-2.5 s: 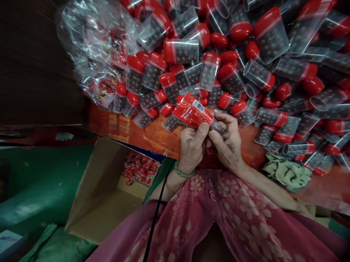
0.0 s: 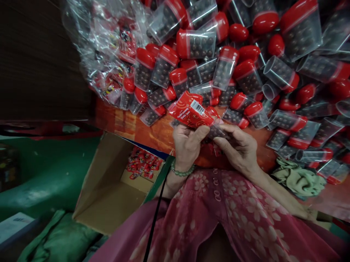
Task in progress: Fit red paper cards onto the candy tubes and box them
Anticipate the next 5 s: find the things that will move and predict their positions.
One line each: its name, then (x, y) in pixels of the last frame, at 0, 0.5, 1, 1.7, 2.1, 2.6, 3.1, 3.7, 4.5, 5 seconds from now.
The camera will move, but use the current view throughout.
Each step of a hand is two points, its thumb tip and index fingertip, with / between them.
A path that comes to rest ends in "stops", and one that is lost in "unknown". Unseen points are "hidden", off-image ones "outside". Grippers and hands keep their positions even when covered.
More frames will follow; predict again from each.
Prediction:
red printed card sleeve: (190, 111) (197, 118) (201, 127) (185, 163) hidden hidden hidden hidden hidden hidden
red-capped candy tube: (212, 127) (210, 125) (205, 130) (186, 163) hidden hidden hidden hidden hidden hidden
red printed card sleeve: hidden hidden hidden (210, 131) (210, 131) (216, 129) (212, 129) (211, 135) (209, 145) (214, 147)
red-capped candy tube: (193, 105) (193, 105) (193, 105) (193, 105) (193, 105) (193, 105) (193, 105) (194, 101) (233, 140) (229, 145)
left hand: (207, 127)/(210, 122) (212, 130)/(216, 127) (212, 135)/(219, 134) (191, 171)/(198, 166) unknown
right hand: (214, 140)/(212, 129) (215, 137)/(213, 129) (210, 147)/(223, 134) (200, 190)/(199, 166) (224, 160)/(224, 147) (224, 143)/(218, 134) (220, 141)/(213, 141) (178, 114)/(195, 96) (231, 149)/(225, 139) (228, 151)/(215, 143)

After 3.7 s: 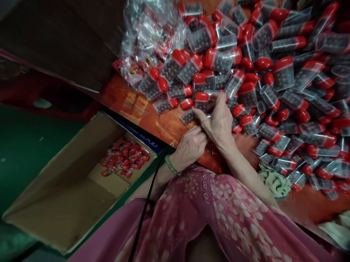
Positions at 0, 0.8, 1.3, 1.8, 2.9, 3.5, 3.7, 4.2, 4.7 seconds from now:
red printed card sleeve: (213, 132) (212, 137) (214, 142) (211, 147) (198, 120) (197, 116) (192, 117) (194, 112) (197, 116)
red-capped candy tube: (203, 103) (233, 137) (225, 144) (223, 149) (213, 128) (212, 124) (209, 127) (207, 122) (205, 123)
left hand: (207, 136)/(209, 141) (218, 142)/(213, 139) (217, 147)/(213, 144) (220, 152)/(214, 153) (210, 125)/(207, 134) (209, 123)/(210, 124) (207, 115)/(211, 118) (207, 120)/(214, 122) (205, 120)/(216, 126)
right hand: (191, 108)/(206, 99) (231, 142)/(230, 130) (226, 146)/(216, 139) (224, 151)/(210, 144) (211, 136)/(213, 119) (211, 129)/(210, 117) (206, 135)/(212, 120) (210, 130)/(211, 123) (207, 131)/(215, 125)

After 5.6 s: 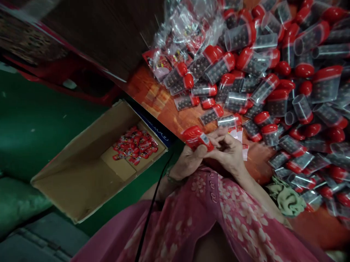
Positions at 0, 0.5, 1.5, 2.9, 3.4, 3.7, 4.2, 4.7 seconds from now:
red printed card sleeve: (234, 135) (234, 135) (238, 134) (237, 133) (243, 139) (251, 146) (248, 144) (245, 143)
red-capped candy tube: (229, 121) (229, 121) (229, 121) (248, 109) (279, 139) (274, 142) (276, 146) (257, 149)
left hand: (207, 146)/(218, 149) (125, 152)/(101, 142) (224, 144)/(232, 135) (226, 139)/(230, 136) (234, 141)/(226, 142) (232, 145)/(237, 145) (234, 149)/(233, 148) (237, 150)/(232, 146)
right hand: (199, 155)/(212, 148) (228, 148)/(226, 144) (228, 145)/(229, 134) (245, 114)/(238, 99) (279, 145)/(305, 136) (275, 150)/(299, 141) (279, 154)/(300, 142) (260, 157)/(277, 147)

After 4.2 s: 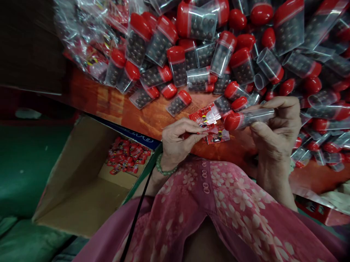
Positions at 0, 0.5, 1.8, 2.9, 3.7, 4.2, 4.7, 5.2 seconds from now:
red printed card sleeve: (198, 132) (198, 131) (199, 135) (186, 107) (185, 109) (152, 128) hidden hidden
red-capped candy tube: (249, 119) (232, 127) (215, 127) (207, 119) (190, 116) (156, 128) hidden hidden
left hand: (208, 134)/(205, 134) (210, 135)/(205, 132) (212, 142)/(211, 139) (198, 113)/(205, 113) (195, 115)/(213, 116) (159, 133)/(172, 133) unknown
right hand: (250, 127)/(269, 108) (235, 135)/(246, 121) (216, 130)/(219, 118) (207, 126)/(209, 122) (202, 138)/(205, 127) (196, 144)/(202, 137) (209, 125)/(205, 118) (209, 119)/(204, 118)

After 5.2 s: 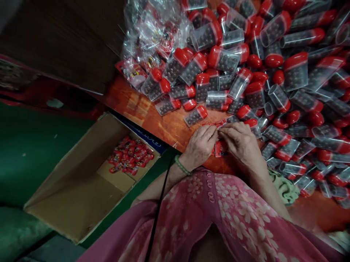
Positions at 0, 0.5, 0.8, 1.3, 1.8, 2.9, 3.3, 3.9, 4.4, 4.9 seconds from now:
red printed card sleeve: (214, 125) (214, 128) (214, 130) (214, 133) (213, 139) (217, 144) (213, 141) (212, 125) (201, 113) (203, 113)
red-capped candy tube: (195, 115) (194, 117) (195, 114) (256, 106) (256, 134) (233, 144) (228, 141) (225, 130) (215, 127) (213, 127)
left hand: (217, 139)/(220, 133) (211, 141)/(215, 138) (211, 140)/(216, 138) (217, 135)/(217, 134) (223, 139)/(218, 138) (225, 151)/(225, 144) (226, 145)/(223, 137) (215, 134)/(217, 126) (215, 122)/(216, 117) (217, 124)/(222, 125)
right hand: (221, 133)/(216, 132) (190, 114)/(192, 119) (192, 111)/(188, 111) (246, 111)/(256, 88) (257, 140)/(268, 130) (236, 149)/(233, 143) (233, 142)/(233, 134) (234, 131)/(232, 127) (220, 136)/(221, 127) (216, 135)/(217, 129)

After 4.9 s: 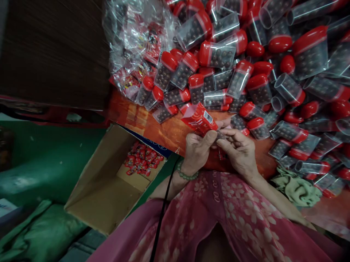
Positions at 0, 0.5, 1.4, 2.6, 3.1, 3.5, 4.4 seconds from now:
red-capped candy tube: (213, 132) (210, 130) (204, 129) hidden hidden hidden hidden
red printed card sleeve: hidden hidden hidden (216, 134) (218, 132) (215, 135) (209, 141)
red-capped candy tube: (184, 70) (184, 70) (184, 70) (184, 70) (184, 70) (185, 73) (257, 127)
left hand: (215, 130)/(224, 128) (202, 124)/(220, 123) unknown
right hand: (217, 142)/(218, 134) (214, 139)/(217, 133) (208, 138)/(213, 132) (225, 142)/(222, 132) (220, 140)/(218, 135) (172, 104)/(169, 105) (252, 134)/(271, 112)

